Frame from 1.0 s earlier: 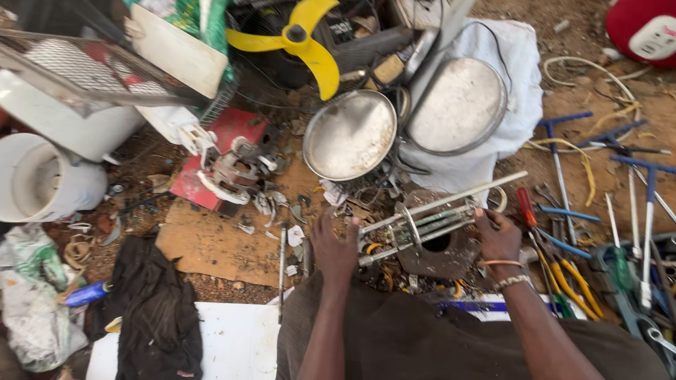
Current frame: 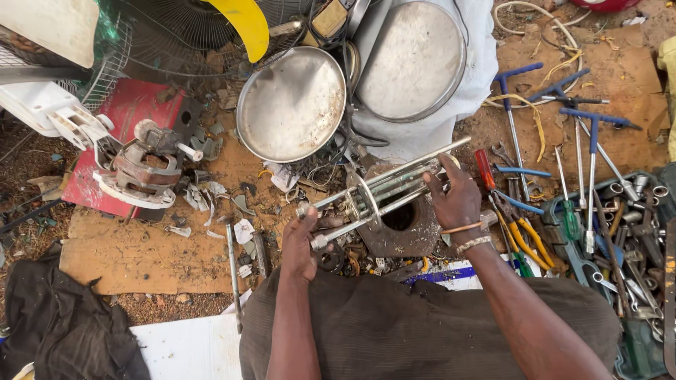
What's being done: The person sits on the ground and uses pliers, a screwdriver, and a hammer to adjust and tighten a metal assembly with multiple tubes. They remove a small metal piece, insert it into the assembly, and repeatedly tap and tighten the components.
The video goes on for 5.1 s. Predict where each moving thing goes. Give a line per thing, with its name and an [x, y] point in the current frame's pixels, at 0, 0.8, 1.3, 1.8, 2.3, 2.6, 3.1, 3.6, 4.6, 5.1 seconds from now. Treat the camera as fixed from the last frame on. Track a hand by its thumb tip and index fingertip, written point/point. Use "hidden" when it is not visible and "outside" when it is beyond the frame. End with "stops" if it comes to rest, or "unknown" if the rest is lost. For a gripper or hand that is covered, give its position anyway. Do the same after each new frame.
metal assembly with multiple tubes: [386, 194] [399, 182] [394, 181] [393, 182] [395, 181] [396, 182] [397, 190] [397, 194] [407, 202] [407, 199]
hammer with metal handle: [490, 234] [490, 234] [490, 240] [483, 232] [525, 183] [650, 127] [647, 137] [553, 183] [482, 222] [481, 217]
left hand: [311, 208]/[325, 209] [377, 242]/[372, 161] [361, 225]/[340, 184] [357, 231]/[342, 185] [358, 230]/[342, 183] [359, 230]/[343, 183] [361, 237]/[347, 185] [355, 241]/[345, 188] [360, 243]/[357, 192] [359, 239]/[355, 187]
right hand: [417, 170]/[437, 147] [483, 213]/[495, 212] [487, 251]/[492, 236] [483, 243]/[477, 222] [500, 178]/[510, 154] [628, 114]/[623, 104] [613, 151]/[601, 152] [544, 190]/[535, 194] [470, 219]/[464, 212] [468, 210]/[462, 215]

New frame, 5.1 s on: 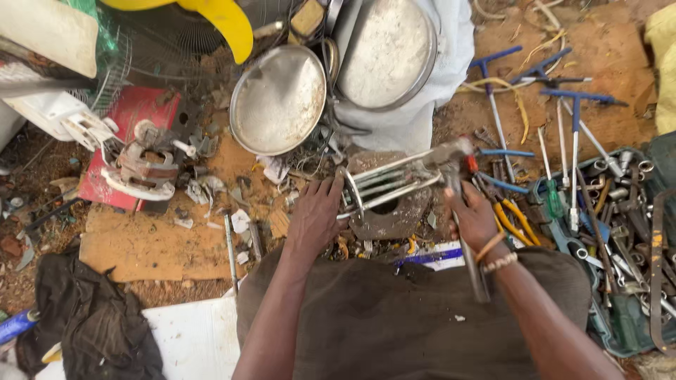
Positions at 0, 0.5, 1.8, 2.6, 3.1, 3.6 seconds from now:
hammer with metal handle: [457, 195] [451, 247] [435, 243] stops
left hand: [345, 222]/[337, 172] [350, 217]/[336, 174] [343, 228]/[320, 176] [318, 228]/[312, 188] [341, 218]/[320, 201] [332, 218]/[309, 209]
right hand: [447, 190]/[444, 195] [432, 235]/[441, 225] [434, 172]/[433, 158] [459, 158]/[454, 155] [462, 158]/[439, 142] [431, 172]/[437, 164]

